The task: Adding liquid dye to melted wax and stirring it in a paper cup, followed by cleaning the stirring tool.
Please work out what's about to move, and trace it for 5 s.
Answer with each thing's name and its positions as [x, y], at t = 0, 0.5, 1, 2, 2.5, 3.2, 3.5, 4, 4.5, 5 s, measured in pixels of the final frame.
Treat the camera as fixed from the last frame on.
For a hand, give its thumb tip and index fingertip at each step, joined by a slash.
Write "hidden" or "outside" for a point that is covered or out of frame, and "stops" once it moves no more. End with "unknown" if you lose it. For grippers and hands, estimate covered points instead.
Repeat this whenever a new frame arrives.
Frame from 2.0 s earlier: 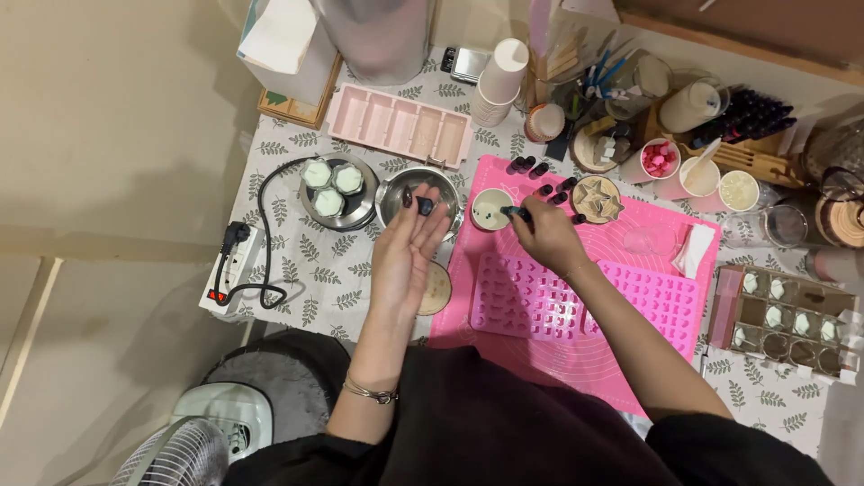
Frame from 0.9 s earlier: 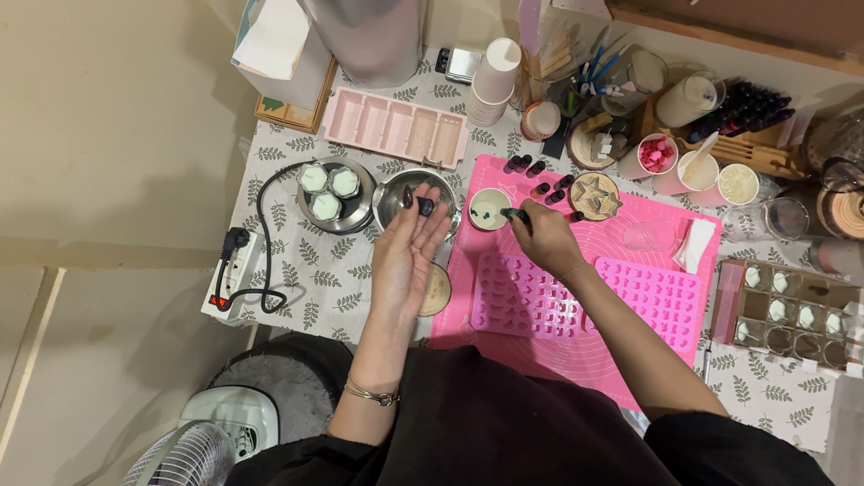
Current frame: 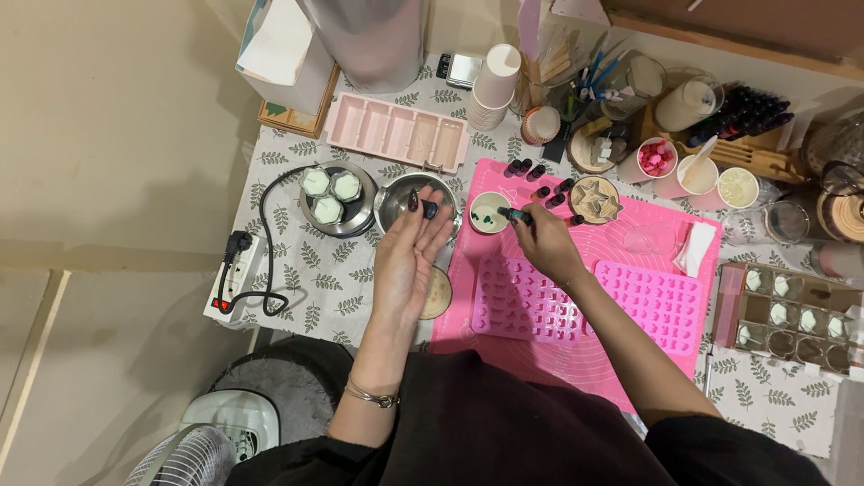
green dye bottle: [516, 215] [519, 215] [552, 243] [734, 262] [664, 219] [599, 161] [599, 161] hidden hidden hidden
black dye bottle cap: [429, 209] [458, 209] [536, 230] [756, 251] [664, 211] [581, 160] [581, 160] hidden hidden hidden
left hand: [414, 208]/[428, 192] [448, 211]/[454, 200] [528, 228]/[531, 214] [747, 233]/[749, 222] [670, 219]/[660, 188] [572, 206]/[570, 199] [555, 197]/[576, 201] [576, 220]/[562, 194] [559, 211]/[556, 204] [553, 213]/[550, 204]
right hand: [515, 220]/[523, 219] [521, 231]/[514, 213] [546, 256]/[554, 228] [742, 275]/[723, 256] [665, 231]/[654, 219] [601, 163]/[599, 142] [635, 134]/[631, 129] [580, 160]/[579, 157] [550, 179]/[550, 180] [594, 162]/[589, 157]

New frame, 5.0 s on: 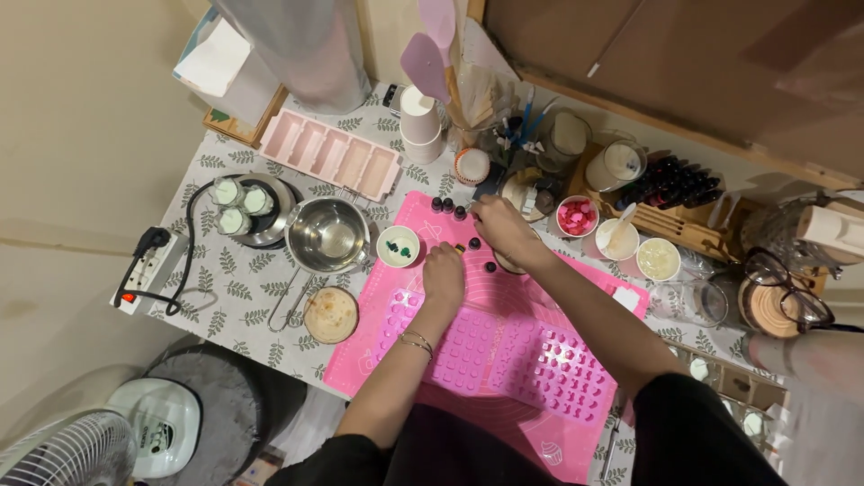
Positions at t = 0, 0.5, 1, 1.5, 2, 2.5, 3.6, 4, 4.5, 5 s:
paper cup of melted wax: [398, 247] [398, 247] [398, 247] [398, 247] [398, 247] [398, 247] [414, 268] [441, 272] [453, 276] [429, 261]
green dye bottle: hidden [472, 213] [502, 214] [493, 219] [477, 225] stops
yellow dye bottle: [459, 248] hidden hidden hidden [452, 227] stops
red dye bottle: [490, 267] [490, 267] [490, 267] [490, 267] [489, 266] [490, 236] [471, 249] stops
left hand: [449, 265]/[445, 257] [445, 229]/[443, 218] [471, 249]/[479, 219] [471, 241]/[477, 227] [420, 277]/[411, 255] [393, 297]/[379, 278] [382, 262]/[408, 265] [414, 260]/[442, 270] [406, 329]/[430, 242] [442, 300]/[402, 234]
right hand: [478, 222]/[475, 217] [472, 222]/[472, 196] [523, 223]/[515, 212] [499, 226]/[500, 214] [489, 267]/[494, 260] [485, 241]/[491, 223] [393, 307]/[408, 236] [401, 317]/[432, 251] [417, 315]/[455, 255] [392, 293]/[431, 242]

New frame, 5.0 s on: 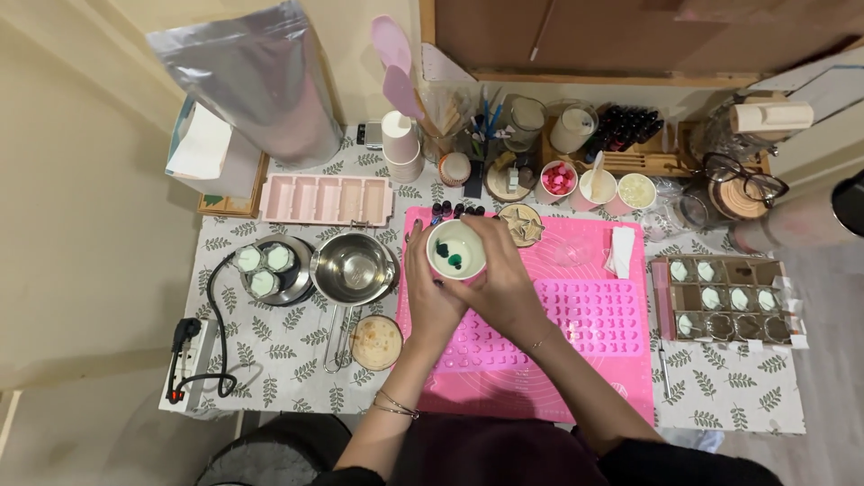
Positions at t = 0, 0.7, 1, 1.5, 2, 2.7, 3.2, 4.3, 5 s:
paper cup of melted wax: [456, 251] [443, 259] [430, 259] [423, 245] [412, 240] [438, 247] [471, 287] [479, 294] [483, 297]
glass stirring rod: hidden hidden hidden hidden hidden [635, 210] [505, 288] [498, 319] [502, 314]
purple silicone spatula: [401, 92] [401, 92] [401, 92] [464, 73] [463, 63] [391, 134] stops
left hand: [485, 274]/[431, 228] [472, 274]/[431, 231] [461, 269]/[418, 231] [451, 256]/[409, 218] [444, 248]/[389, 213] [468, 263]/[416, 223] [500, 310]/[460, 260] [508, 321]/[470, 269] [511, 327]/[475, 272]
right hand: [443, 278]/[465, 217] [481, 187]/[492, 138] [431, 144]/[435, 109] [449, 106]/[448, 112] [427, 122]/[426, 100] [645, 204]/[637, 205] [533, 290]/[528, 279] [526, 322]/[517, 310] [532, 317]/[526, 309]

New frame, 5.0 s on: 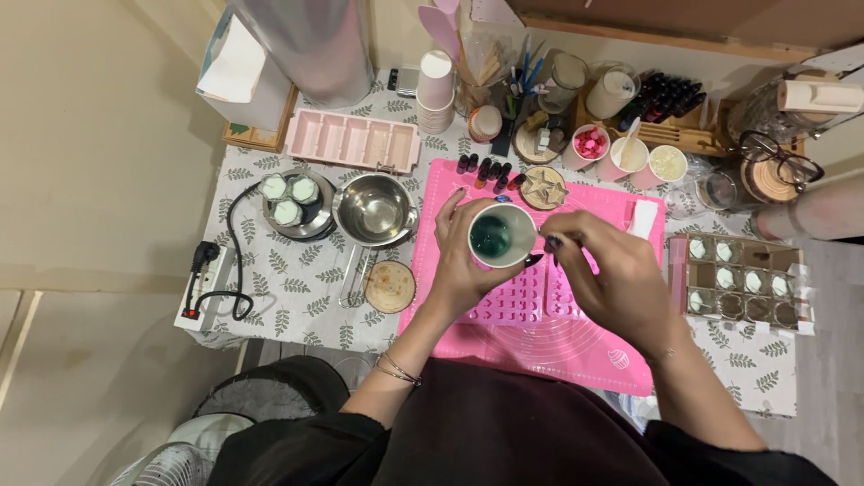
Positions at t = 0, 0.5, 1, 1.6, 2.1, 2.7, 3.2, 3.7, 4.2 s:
glass stirring rod: [524, 236] [526, 228] [528, 238] [525, 240] [525, 240] [536, 240] [534, 239] [541, 240] [538, 245]
right hand: [554, 241]/[550, 233] [557, 233]/[551, 223] [559, 241]/[554, 231] [551, 237]/[544, 231] [553, 243]/[548, 233] [569, 240]/[567, 239] [569, 237]/[563, 234] [577, 232]/[572, 231] [571, 237]/[567, 239]

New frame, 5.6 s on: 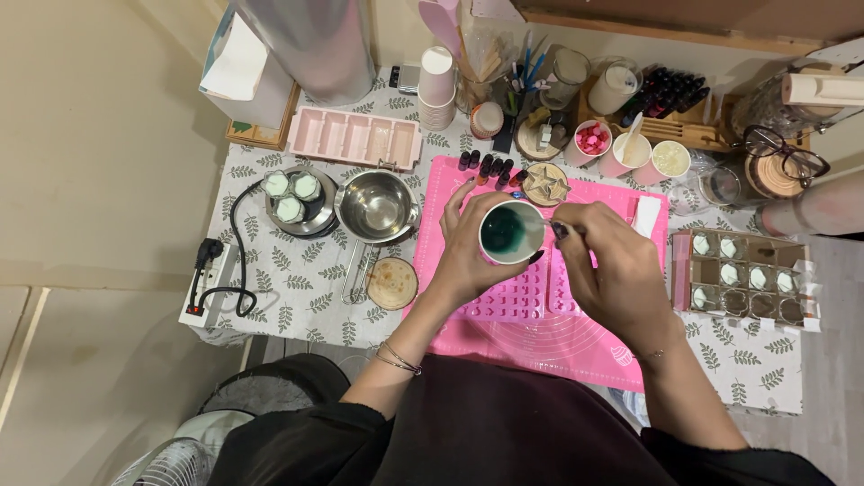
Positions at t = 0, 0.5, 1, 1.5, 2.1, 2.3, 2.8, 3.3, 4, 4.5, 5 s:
paper cup of melted wax: [512, 232] [510, 228] [511, 227] [509, 224] [512, 222] [511, 221] [508, 220] [499, 215] [501, 213] [547, 215] [572, 223]
glass stirring rod: [536, 223] [539, 232] [535, 235] [530, 233] [538, 234] [538, 235] [537, 223] [536, 219] [532, 228] [593, 213] [629, 216]
left hand: [529, 264]/[508, 197] [530, 260]/[506, 193] [532, 258]/[509, 193] [531, 253]/[505, 190] [531, 253]/[509, 190] [531, 253]/[508, 191] [530, 251]/[504, 190] [520, 244]/[494, 186] [521, 241]/[497, 184] [565, 250]/[550, 185] [584, 257]/[579, 197]
right hand: [564, 227]/[559, 217] [572, 230]/[565, 221] [567, 235]/[561, 228] [558, 243]/[554, 230] [576, 232]/[564, 229] [570, 237]/[559, 236] [570, 233]/[560, 224] [570, 222]/[564, 213] [562, 231]/[555, 222] [627, 212]/[619, 210] [664, 223]/[658, 215]

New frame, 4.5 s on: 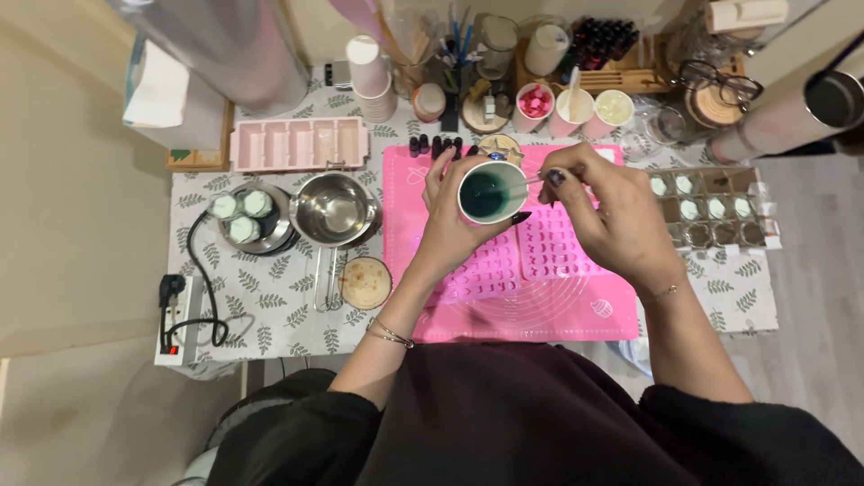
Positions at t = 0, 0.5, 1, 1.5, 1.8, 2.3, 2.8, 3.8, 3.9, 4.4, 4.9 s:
paper cup of melted wax: [493, 192] [520, 194] [521, 192] [516, 192] [514, 192] [511, 192] [507, 191] [532, 214] stops
glass stirring rod: [525, 182] [563, 178] [560, 187] [542, 194] [540, 196] [539, 182] [537, 187] [596, 204] [595, 206] [592, 198] [558, 203]
left hand: [517, 223]/[489, 161] [539, 226]/[521, 167] [543, 225]/[521, 164] [536, 223]/[517, 164] [534, 224]/[514, 164] [530, 224]/[507, 161] [527, 223]/[505, 161] [548, 247]/[531, 191] stops
right hand: [557, 174]/[550, 174] [597, 178]/[590, 172] [592, 183]/[584, 177] [574, 195]/[566, 187] [569, 196]/[563, 189] [573, 184]/[564, 175] [567, 183]/[562, 174] [659, 195]/[648, 202] [658, 196]/[648, 202] [652, 188]/[641, 195] [583, 200]/[576, 203]

